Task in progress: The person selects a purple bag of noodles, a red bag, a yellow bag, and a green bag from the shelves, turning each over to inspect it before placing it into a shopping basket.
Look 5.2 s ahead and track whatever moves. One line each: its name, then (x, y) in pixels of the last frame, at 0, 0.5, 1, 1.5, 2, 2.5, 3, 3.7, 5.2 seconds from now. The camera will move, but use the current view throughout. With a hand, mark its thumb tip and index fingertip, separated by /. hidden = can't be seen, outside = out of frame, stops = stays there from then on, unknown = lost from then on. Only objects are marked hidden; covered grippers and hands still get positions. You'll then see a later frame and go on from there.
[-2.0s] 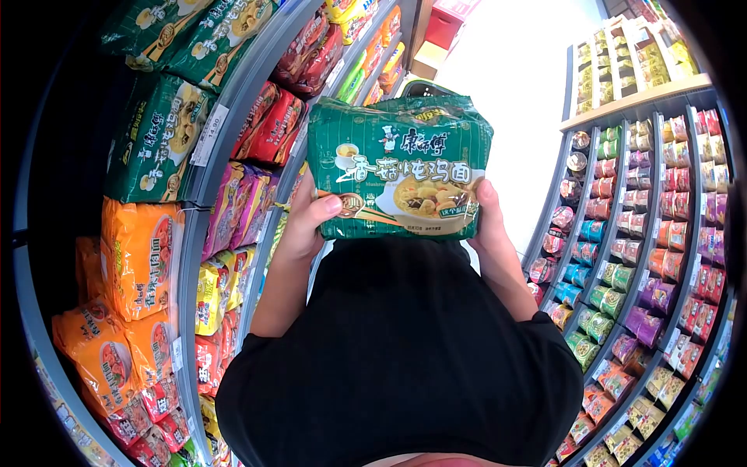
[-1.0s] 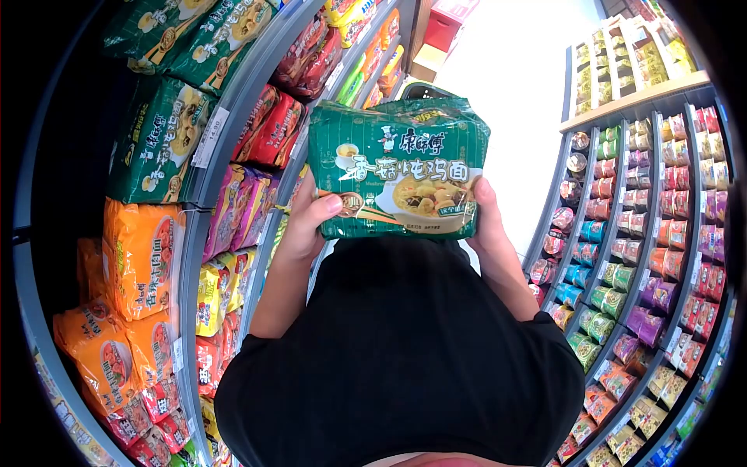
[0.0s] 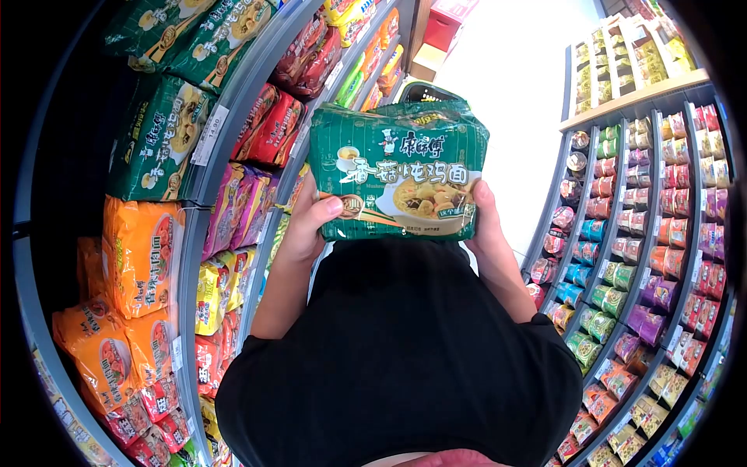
green multipack of instant noodles: (398, 173) (398, 173) (398, 170) (457, 166) (478, 187) (475, 182) (363, 139) (427, 152) (414, 134)
black wheeled shopping basket with green handle: (427, 93) (427, 93) (427, 93) (427, 93) (427, 93) (427, 93) (427, 93) (427, 93) (434, 131)
left hand: (337, 198)/(344, 150) (336, 198)/(344, 150) (336, 193)/(341, 145) (425, 263)/(396, 150) (486, 262)/(508, 254) (474, 253)/(501, 247) (317, 150)/(338, 134) (385, 192)/(378, 199) (374, 230)/(370, 225)

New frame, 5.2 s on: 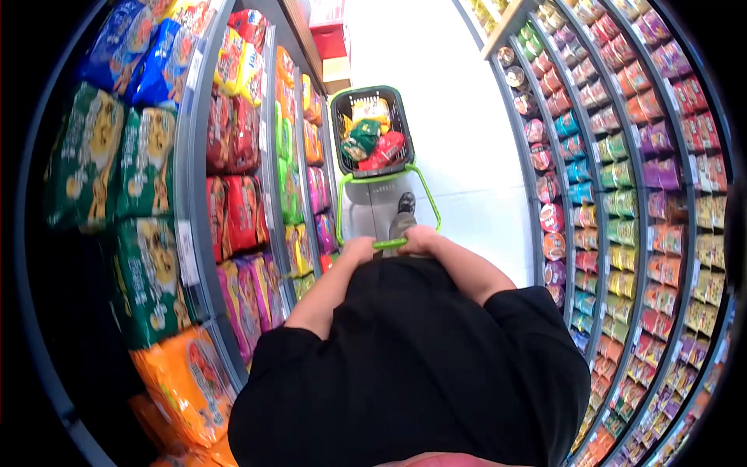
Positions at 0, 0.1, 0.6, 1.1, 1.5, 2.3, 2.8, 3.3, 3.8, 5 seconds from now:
black wheeled shopping basket with green handle: (370, 132) (374, 152) (421, 265) (420, 392) (399, 430) outside outside outside outside outside
left hand: (379, 247)/(373, 245) (381, 256)/(375, 253) (405, 320)/(396, 313) (403, 366)/(401, 359) (396, 402)/(394, 397) (413, 442)/(407, 438) (411, 458)/(408, 455) outside outside outside
right hand: (402, 250)/(410, 242) (407, 254)/(413, 248) (425, 316)/(429, 306) (429, 364)/(433, 353) (422, 397)/(425, 392) (430, 442)/(433, 436) (430, 455)/(433, 449) outside outside outside

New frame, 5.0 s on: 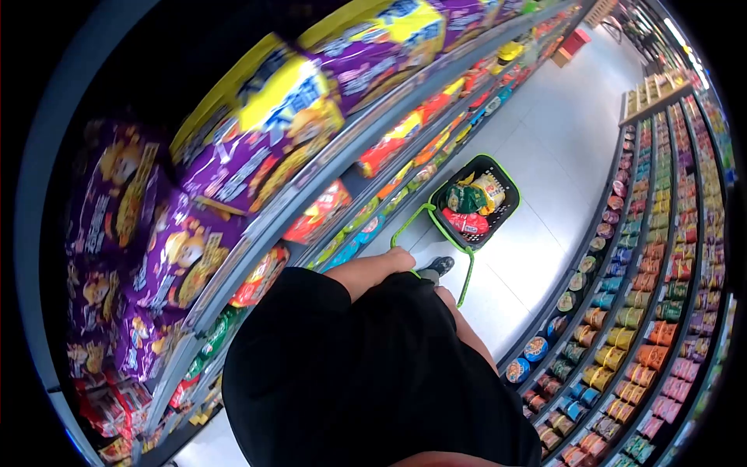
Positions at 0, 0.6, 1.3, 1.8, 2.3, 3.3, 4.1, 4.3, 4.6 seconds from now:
red and yellow multipack of instant noodles: (391, 142) (391, 142) (391, 142) (391, 142) (392, 148) (416, 98) (418, 144) (446, 184) (465, 195)
black wheeled shopping basket with green handle: (474, 202) (444, 224) (499, 229) (516, 218) (501, 181) (537, 194) (571, 188) stops
left hand: (405, 268)/(405, 266) (394, 287)/(394, 280) (426, 282)/(428, 270) (450, 98)/(428, 90) (437, 73)/(420, 63) (456, 108)/(453, 102) (454, 132)/(436, 106) (486, 155)/(479, 133) (504, 154)/(498, 142)
right hand: (424, 288)/(431, 290) (412, 302)/(423, 305) (448, 294)/(451, 292) (467, 273)/(471, 269) (478, 260)/(484, 253) (481, 248)/(481, 236) (519, 187)/(521, 178) (539, 187)/(537, 167) (555, 198)/(548, 184)

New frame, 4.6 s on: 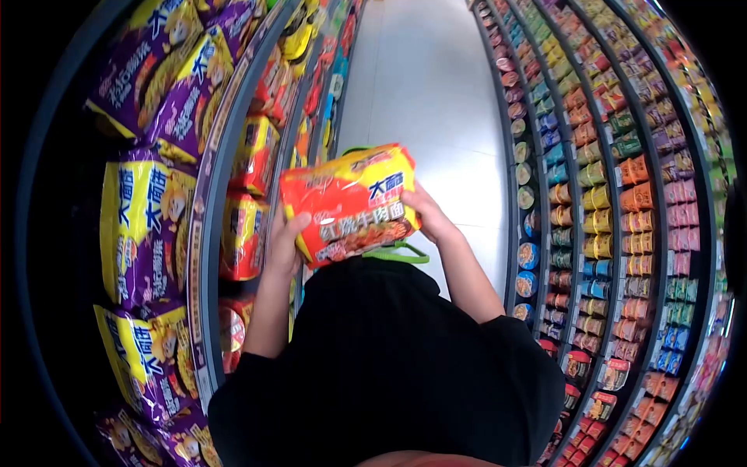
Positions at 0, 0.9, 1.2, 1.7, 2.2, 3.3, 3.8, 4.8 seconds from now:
red and yellow multipack of instant noodles: (351, 204) (360, 198) (334, 189) (400, 214) (383, 194) (419, 210) (404, 160) (369, 139)
black wheeled shopping basket with green handle: (376, 210) (376, 210) (376, 210) (376, 210) (376, 210) (376, 210) (388, 138) (372, 151)
left hand: (305, 212)/(304, 189) (283, 205)/(308, 188) (297, 205)/(335, 192) (331, 237)/(317, 194) (333, 210)/(323, 177) (366, 250)/(362, 242) (382, 276)/(359, 277) (370, 277)/(354, 278)
right hand: (401, 189)/(392, 168) (436, 195)/(396, 191) (414, 194)/(403, 184) (434, 197)/(400, 188) (447, 205)/(412, 193) (435, 216)/(440, 221) (407, 174)/(406, 177) (375, 154)/(377, 158)

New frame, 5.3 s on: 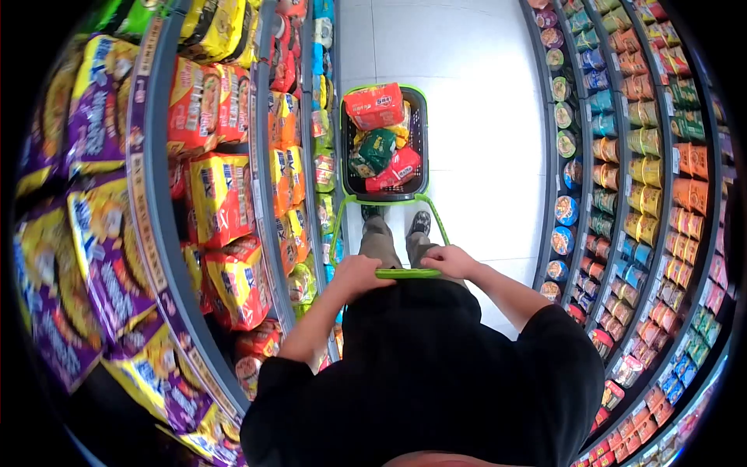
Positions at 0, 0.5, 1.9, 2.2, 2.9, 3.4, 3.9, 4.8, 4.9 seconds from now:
green multipack of instant noodles: (373, 152) (373, 152) (373, 152) (373, 152) (373, 152) (373, 152) (373, 152) outside outside
black wheeled shopping basket with green handle: (385, 142) (392, 120) outside outside outside outside stops
left hand: (392, 278)/(373, 268) (385, 261)/(366, 249) (388, 14)/(374, 17) outside outside outside outside outside outside
right hand: (423, 259)/(430, 260) (413, 253)/(423, 249) (417, 10)/(428, 17) outside outside outside outside outside outside

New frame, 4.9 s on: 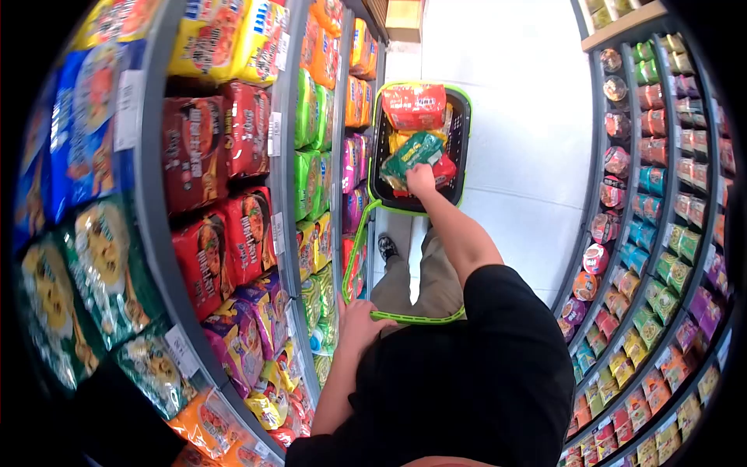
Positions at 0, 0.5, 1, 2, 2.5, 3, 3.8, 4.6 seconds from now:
green multipack of instant noodles: (413, 159) (401, 297) (348, 414) (302, 437) (285, 452) outside outside (132, 445)
black wheeled shopping basket with green handle: (420, 147) (385, 220) stops
left hand: (394, 319)/(374, 310) (381, 312)/(369, 283) (300, 403)/(320, 359) (258, 441)/(260, 402) (249, 452)/(256, 424) outside outside (166, 456)/(150, 454)
right hand: (409, 168)/(413, 171) (429, 298)/(438, 305) (409, 455)/(399, 443) outside/(350, 425) outside/(325, 446) (349, 427)/(309, 392) outside (136, 436)/(104, 428)

